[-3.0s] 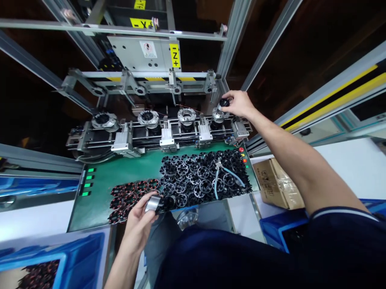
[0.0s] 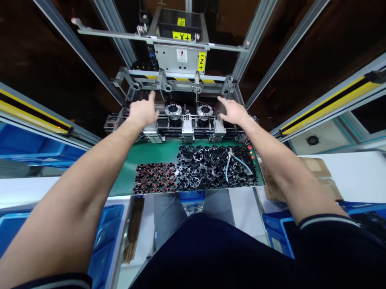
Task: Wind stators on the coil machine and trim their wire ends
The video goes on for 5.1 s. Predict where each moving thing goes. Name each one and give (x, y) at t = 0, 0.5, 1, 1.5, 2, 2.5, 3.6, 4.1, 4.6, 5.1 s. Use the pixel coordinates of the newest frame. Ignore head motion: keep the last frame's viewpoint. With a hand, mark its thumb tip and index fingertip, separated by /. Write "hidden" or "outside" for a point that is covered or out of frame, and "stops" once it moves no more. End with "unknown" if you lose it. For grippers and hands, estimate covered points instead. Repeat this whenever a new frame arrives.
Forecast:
blue-handled wire cutters: (232, 159) (232, 159) (232, 159) (232, 159) (232, 159) (233, 157) (203, 222) (194, 216) (206, 213) (191, 232)
copper-wound stator: hidden hidden hidden (133, 198) (91, 225) (175, 229) (178, 230) (178, 227) (177, 225) (174, 221)
right hand: (220, 116)/(218, 97) (235, 125)/(233, 108) (257, 146)/(262, 133) (256, 176)/(253, 164) (257, 176)/(254, 166) (238, 157)/(236, 157) (188, 231)/(186, 225) (186, 234)/(191, 234) (196, 229)/(199, 228) (190, 240)/(183, 233)

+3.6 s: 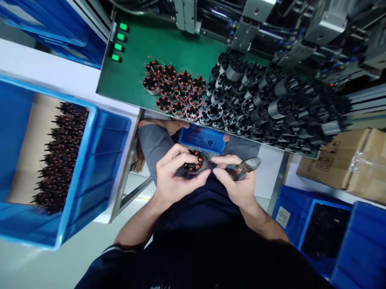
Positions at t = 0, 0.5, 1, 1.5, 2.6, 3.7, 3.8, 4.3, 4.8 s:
blue-handled wire cutters: (242, 167) (227, 154) (252, 157) (209, 171) hidden (197, 174) (201, 178) (219, 166) (230, 167)
copper-wound stator: (196, 162) (194, 159) (197, 156) (193, 150) outside hidden hidden hidden hidden
copper-wound stator: (151, 83) (151, 83) (151, 83) (151, 83) (151, 83) (151, 83) (151, 83) (149, 125) (188, 164)
left hand: (207, 169)/(199, 165) (203, 165)/(200, 159) (197, 156)/(198, 159) (198, 151)/(199, 152) outside (129, 103)/(121, 78) (149, 97)/(148, 80) (158, 128)/(147, 129) (203, 171)/(195, 169)
right hand: (211, 169)/(211, 161) (208, 172)/(211, 174) (224, 171)/(225, 171) (205, 179)/(198, 168) unknown

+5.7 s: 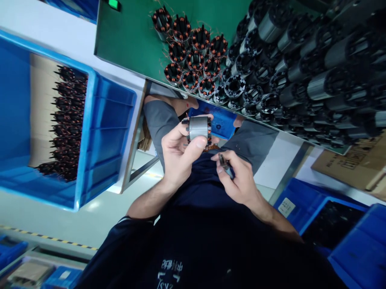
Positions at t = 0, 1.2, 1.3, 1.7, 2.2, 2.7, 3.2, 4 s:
blue-handled wire cutters: (224, 163) (221, 153) (221, 153) (234, 144) (214, 151) (206, 157) (219, 164) (262, 154)
copper-wound stator: (198, 129) (204, 134) (204, 134) (125, 125) (26, 160) hidden hidden hidden
copper-wound stator: (162, 22) (162, 22) (162, 22) (162, 22) (162, 22) (162, 22) (161, 26) (201, 149)
left hand: (204, 140)/(200, 144) (213, 146)/(207, 147) (213, 143)/(207, 146) (115, 131)/(133, 131) (37, 150)/(34, 154) (6, 128)/(19, 128) (176, 43)/(168, 31) (219, 164)/(208, 150)
right hand: (219, 166)/(214, 161) (214, 162)/(211, 162) (214, 161)/(210, 163) (223, 152)/(217, 146) (209, 158)/(210, 159) (201, 160)/(199, 158) (214, 167)/(209, 164) (216, 155)/(212, 143)

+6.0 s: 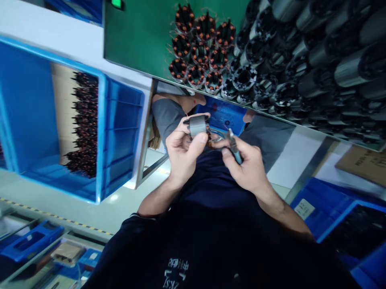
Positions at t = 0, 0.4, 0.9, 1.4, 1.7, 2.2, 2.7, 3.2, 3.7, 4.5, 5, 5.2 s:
blue-handled wire cutters: (234, 147) (241, 146) (230, 147) (217, 162) (227, 165) (284, 158) (264, 138) (294, 140) (231, 159) (236, 145) (235, 147) (228, 151)
copper-wound stator: (198, 127) outside (61, 152) hidden hidden hidden hidden hidden hidden hidden hidden hidden
copper-wound stator: (178, 69) (178, 69) (178, 69) (178, 69) (175, 67) (202, 136) (209, 133) (217, 132) (215, 129) (176, 120) (34, 128) (61, 137)
left hand: (204, 135)/(207, 133) (1, 126)/(19, 135) (72, 139)/(72, 151) (167, 92)/(162, 65) (180, 84)/(173, 74) (228, 161)/(207, 148) (224, 147)/(212, 144) (214, 141)/(217, 148) (218, 142)/(219, 140) (175, 122)/(182, 124) (40, 123)/(48, 126) (71, 129)/(68, 135)
right hand: (226, 150)/(215, 149) (233, 153)/(229, 147) (221, 153)/(219, 146) (210, 167)/(204, 162) (219, 171)/(212, 166) (219, 154)/(218, 135) (228, 158)/(232, 159) (255, 157)/(251, 147) (223, 163)/(218, 161) (227, 151)/(218, 151) (226, 154)/(224, 151) (219, 157)/(217, 154)

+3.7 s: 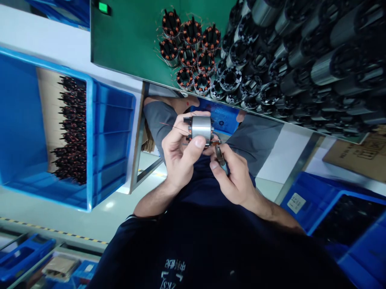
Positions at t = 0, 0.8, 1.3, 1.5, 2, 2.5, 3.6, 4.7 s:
blue-handled wire cutters: (220, 157) (225, 143) (225, 146) (219, 150) (211, 154) (224, 161) (239, 134) (257, 131)
copper-wound stator: (200, 128) (161, 121) (11, 136) (43, 145) hidden hidden hidden hidden
copper-wound stator: (169, 51) (169, 51) (169, 51) (169, 51) (169, 51) (133, 42) (187, 124) (194, 127)
left hand: (203, 140)/(206, 139) (161, 123)/(169, 125) (20, 130)/(29, 134) (55, 136)/(52, 142) (82, 90)/(65, 66) (154, 57)/(142, 54) (207, 136)/(195, 128) (196, 133)/(197, 142)
right hand: (211, 162)/(207, 160) (217, 149)/(208, 150) (217, 153)/(216, 151) (210, 157)/(209, 153) (203, 156)/(201, 156) (217, 163)/(212, 163) (206, 145)/(209, 145) (229, 145)/(232, 144)

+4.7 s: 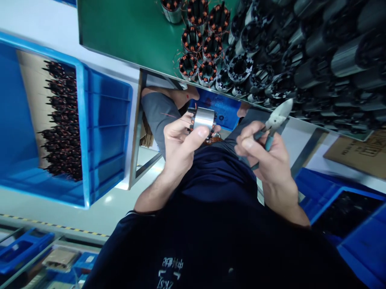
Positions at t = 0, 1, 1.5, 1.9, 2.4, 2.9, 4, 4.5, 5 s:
blue-handled wire cutters: (271, 127) (225, 136) (227, 141) (228, 148) (218, 146) (255, 145) (284, 125) (226, 159) (224, 150)
copper-wound stator: (203, 121) (193, 114) outside (19, 135) hidden hidden hidden hidden hidden
copper-wound stator: (172, 8) (172, 8) (172, 8) (172, 8) (172, 8) (179, 49) (197, 124) (193, 120) (204, 126)
left hand: (208, 127)/(204, 138) (198, 119)/(197, 124) outside (31, 110)/(37, 127) (173, 49)/outside (203, 86)/(176, 76) (213, 151)/(196, 143) (198, 131)/(199, 133) (209, 138)/(204, 139)
right hand: (240, 141)/(241, 140) (212, 141)/(206, 142) (217, 147)/(215, 144) (218, 153)/(217, 149) (213, 153)/(203, 144) (237, 146)/(231, 139) (247, 156)/(249, 155) (216, 166)/(211, 159) (213, 158)/(204, 152)

